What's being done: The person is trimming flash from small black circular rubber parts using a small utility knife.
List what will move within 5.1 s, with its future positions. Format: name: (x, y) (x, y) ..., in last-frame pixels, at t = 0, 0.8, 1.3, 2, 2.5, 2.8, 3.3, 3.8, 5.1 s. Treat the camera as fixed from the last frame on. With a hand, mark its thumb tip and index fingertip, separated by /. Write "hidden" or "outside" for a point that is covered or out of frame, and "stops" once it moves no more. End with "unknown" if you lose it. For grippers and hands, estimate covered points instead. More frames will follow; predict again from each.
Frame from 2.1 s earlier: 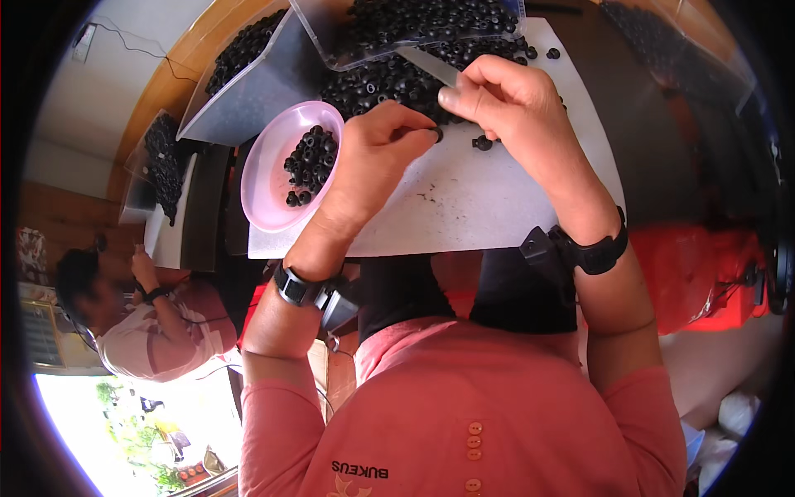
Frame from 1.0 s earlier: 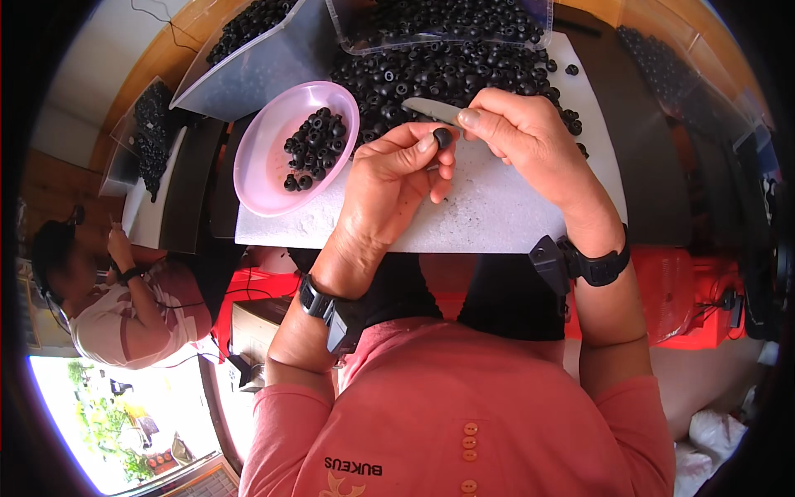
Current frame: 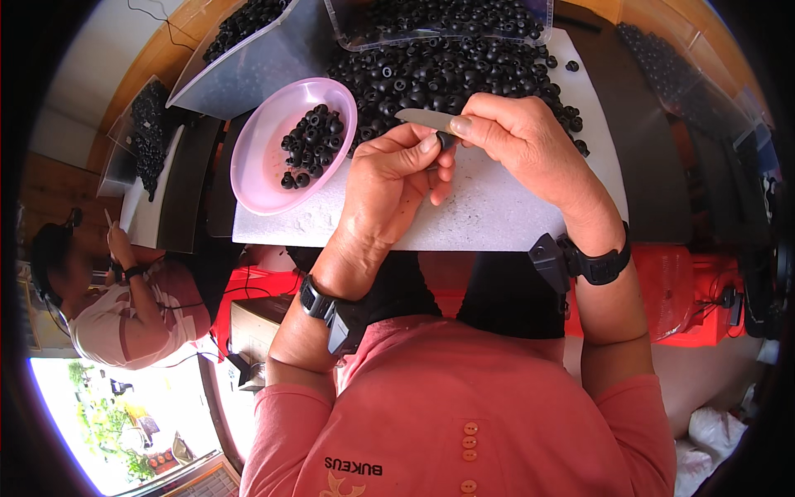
small utility knife: (452, 123) (475, 98) (458, 113) (450, 116) (447, 126) (448, 125) (450, 133) (449, 132) (484, 80)
left hand: (429, 131)/(448, 137) (418, 121)/(442, 129) (436, 130)/(457, 133) (415, 133)/(436, 135) (421, 131)/(445, 137) (423, 133)/(449, 141) (424, 137)/(448, 145) (402, 121)/(425, 125) (465, 119)/(471, 108)
right hand: (458, 121)/(476, 140) (475, 102)/(482, 127) (457, 120)/(470, 136) (452, 118)/(475, 137) (452, 124)/(469, 143) (454, 125)/(470, 145) (455, 134)/(469, 148) (461, 123)/(468, 142) (483, 87)/(494, 111)

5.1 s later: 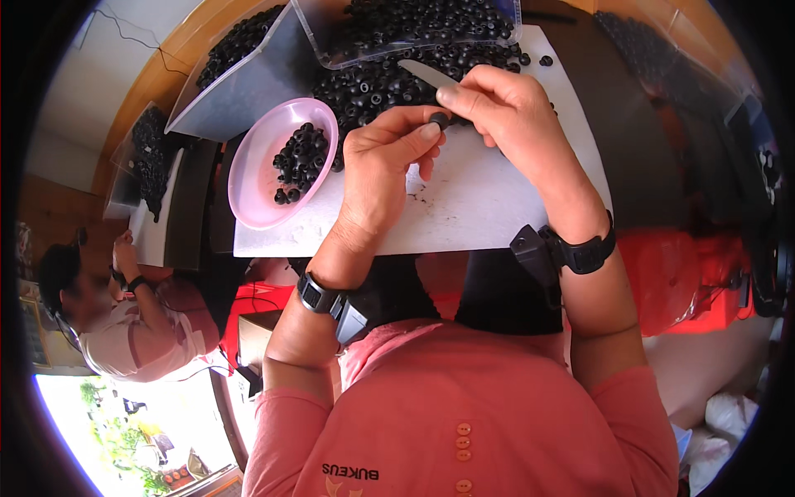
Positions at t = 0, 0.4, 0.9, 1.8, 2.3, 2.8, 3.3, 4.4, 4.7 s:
small utility knife: (447, 86) (439, 94) (434, 110) (430, 120) (441, 88) (439, 88) (521, 41) (587, 32) (572, 28)
small black rubber ring: (439, 121) (423, 124) (424, 126) (421, 132) (416, 120) (431, 119) (311, 136) hidden hidden
left hand: (434, 125)/(441, 114) (414, 122)/(428, 117) (409, 124)/(425, 121) (407, 126)/(424, 128) (400, 119)/(425, 109) (417, 121)/(430, 112) (325, 140)/(320, 117) (484, 154)/(498, 129) (468, 157)/(485, 131)
right hand: (445, 93)/(462, 114) (439, 101)/(455, 123) (435, 110)/(449, 128) (432, 118)/(454, 138) (443, 89)/(453, 117) (436, 92)/(450, 111) (520, 40)/(509, 57) (589, 27)/(564, 48) (572, 23)/(552, 43)

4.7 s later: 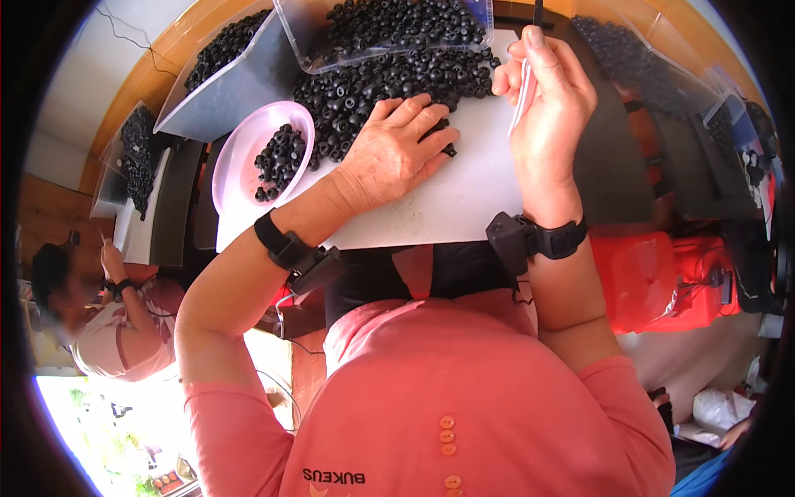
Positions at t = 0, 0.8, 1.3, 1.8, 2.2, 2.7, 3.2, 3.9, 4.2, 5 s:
small utility knife: (535, 34) (467, 47) (462, 46) (458, 51) (446, 58) (460, 64) (447, 53) (384, 87) (386, 117) (395, 113)
small black rubber ring: hidden hidden hidden (379, 197) (366, 189) (361, 193) (364, 192) (360, 184) (373, 143) (383, 130)
left hand: (439, 157)/(455, 133) (387, 184)/(392, 159) (417, 160)/(433, 149) (362, 207)/(377, 190) (367, 198)/(360, 185) (358, 197)/(354, 194) (359, 201)/(355, 197) (355, 189)/(355, 178) (363, 142)/(376, 137) (372, 130)/(379, 123)
right hand: (535, 29)/(516, 48) (458, 48)/(459, 70) (451, 54)/(457, 77) (446, 55)/(452, 79) (438, 65)/(447, 85) (457, 66)/(461, 91) (442, 57)/(446, 83) (378, 92)/(397, 117) (385, 116)/(404, 134) (395, 114)/(415, 128)

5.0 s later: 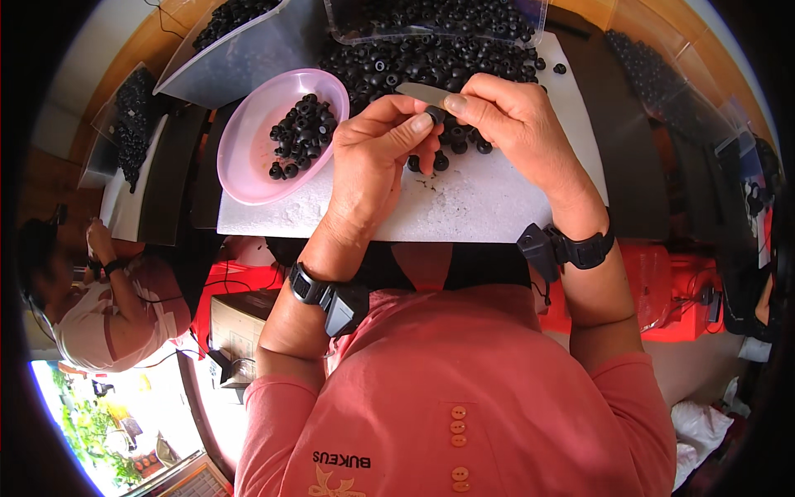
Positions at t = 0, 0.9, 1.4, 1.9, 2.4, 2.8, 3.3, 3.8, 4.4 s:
small utility knife: (450, 99) (442, 110) (448, 89) (451, 86) (436, 113) (438, 118) (441, 111) (471, 74) (468, 78)
small black rubber ring: (435, 116) (427, 122) (429, 114) (381, 113) (424, 130) (425, 135) (416, 127) hidden hidden
left hand: (423, 113)/(430, 107) (416, 116)/(424, 116) (416, 111)/(431, 100) (375, 116)/(389, 103) (409, 124)/(419, 122) (409, 128)/(426, 124) (400, 123)/(411, 115) (368, 157)/(371, 140) (398, 180)/(398, 162)
right hand: (452, 100)/(467, 119) (444, 110)/(459, 125) (446, 100)/(462, 117) (446, 100)/(465, 118) (442, 113)/(460, 134) (443, 114)/(454, 135) (448, 109)/(459, 134) (478, 75)/(476, 110) (475, 77)/(472, 110)

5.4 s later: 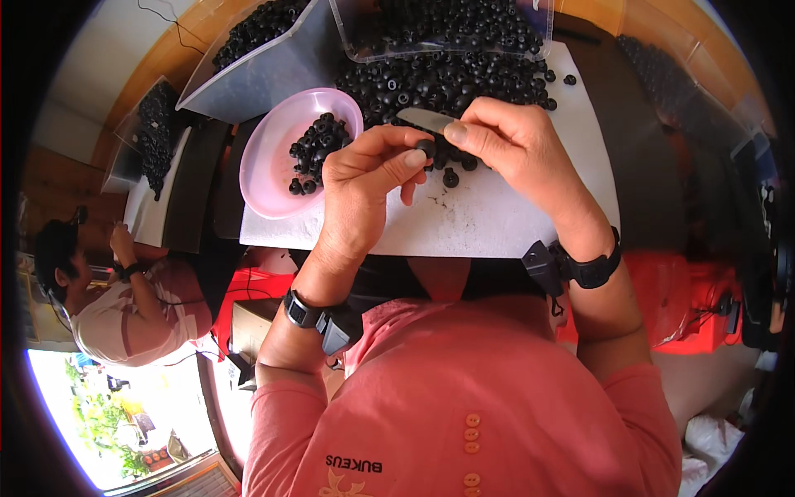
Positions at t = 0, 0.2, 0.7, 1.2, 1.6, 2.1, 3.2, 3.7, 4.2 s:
small utility knife: (450, 127) (451, 126) (453, 127) (451, 130) (449, 130) (448, 133) (452, 118) (467, 94) (476, 90)
small black rubber ring: (425, 149) (437, 142) (434, 139) (432, 143) (432, 144) (431, 145) (441, 142) (321, 131) hidden
left hand: (418, 153)/(423, 141) (427, 142)/(433, 134) (423, 137)/(433, 134) (421, 142)/(432, 136) (422, 143)/(434, 136) (422, 144)/(433, 137) (431, 144)/(443, 131) (318, 141)/(319, 123) (433, 184)/(452, 166)
right hand: (450, 132)/(467, 144) (453, 132)/(466, 145) (456, 126)/(471, 142) (453, 128)/(469, 143) (454, 130)/(467, 145) (451, 133)/(469, 146) (447, 132)/(471, 142) (459, 109)/(477, 128) (466, 105)/(484, 123)

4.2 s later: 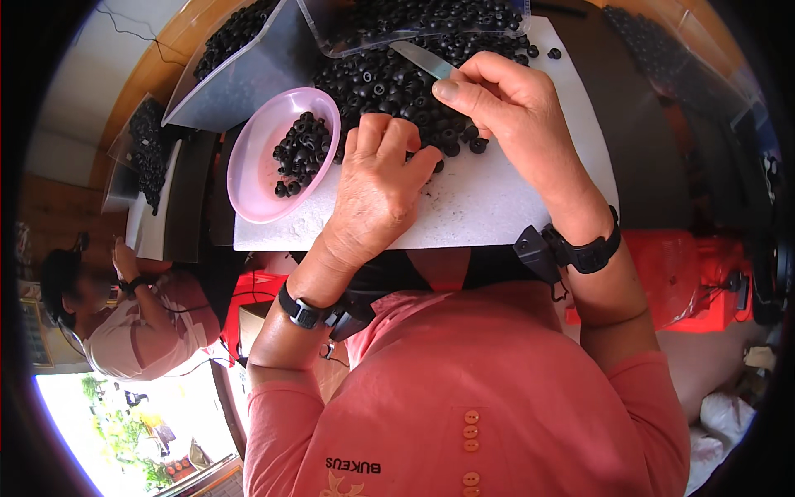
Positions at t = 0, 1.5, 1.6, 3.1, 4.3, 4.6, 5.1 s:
small utility knife: (448, 72) (443, 74) (444, 74) (424, 114) (422, 123) stops
small black rubber ring: (439, 165) (427, 182) (427, 182) (405, 139) (415, 141) stops
left hand: (417, 174)/(435, 154) (420, 192)/(425, 175) (419, 192)/(424, 175) (394, 139)/(407, 126) (401, 144)/(413, 134) stops
right hand: (439, 89)/(461, 106) (434, 90)/(455, 105) (434, 90)/(454, 105) (425, 116)/(446, 129) (429, 121)/(442, 134) stops

